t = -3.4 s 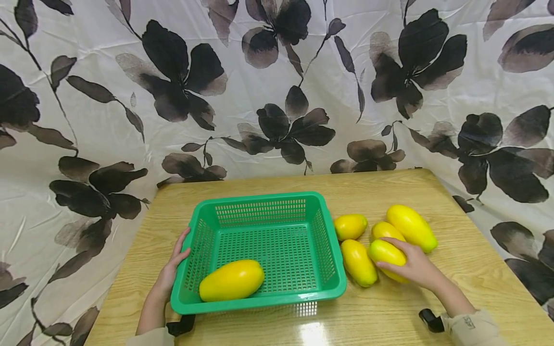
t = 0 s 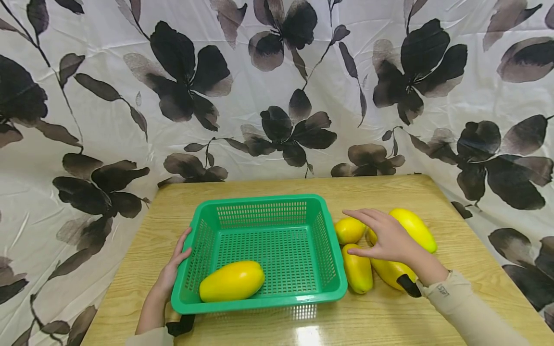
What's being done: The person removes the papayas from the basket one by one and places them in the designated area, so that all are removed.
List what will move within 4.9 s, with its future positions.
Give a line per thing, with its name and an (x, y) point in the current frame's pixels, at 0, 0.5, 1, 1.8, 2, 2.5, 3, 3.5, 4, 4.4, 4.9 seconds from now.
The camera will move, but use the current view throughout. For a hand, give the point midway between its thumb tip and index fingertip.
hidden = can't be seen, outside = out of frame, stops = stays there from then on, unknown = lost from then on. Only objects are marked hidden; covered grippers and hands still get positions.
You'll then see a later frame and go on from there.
right hand: (337, 230) (308, 224) (280, 227) (238, 243) (231, 247) (220, 265) (213, 278) (211, 287) (214, 282) stops

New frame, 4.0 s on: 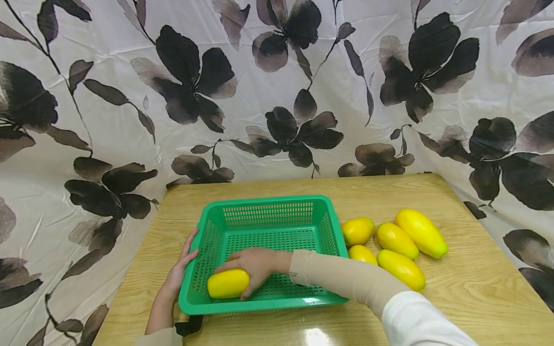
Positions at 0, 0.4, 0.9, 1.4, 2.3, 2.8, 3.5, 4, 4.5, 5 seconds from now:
large yellow papaya: (238, 281) (239, 279) (238, 277) (234, 269) (253, 248) (274, 237) (302, 226) (325, 223) (353, 227) (380, 232)
right hand: (220, 283) (221, 280) (220, 279) (217, 270) (237, 250) (256, 237) (283, 223) (304, 219) (330, 222) (357, 223)

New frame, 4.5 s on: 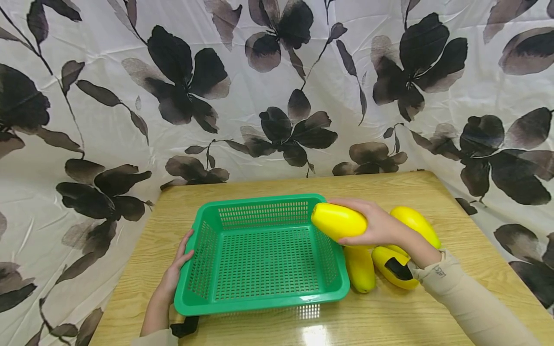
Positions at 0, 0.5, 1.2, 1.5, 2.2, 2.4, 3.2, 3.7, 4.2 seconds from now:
large yellow papaya: (346, 225) (373, 229) (404, 240) (410, 247) (424, 259) (426, 262) (422, 270) stops
right hand: (324, 220) (351, 220) (383, 228) (390, 234) (405, 243) (406, 246) (402, 254) stops

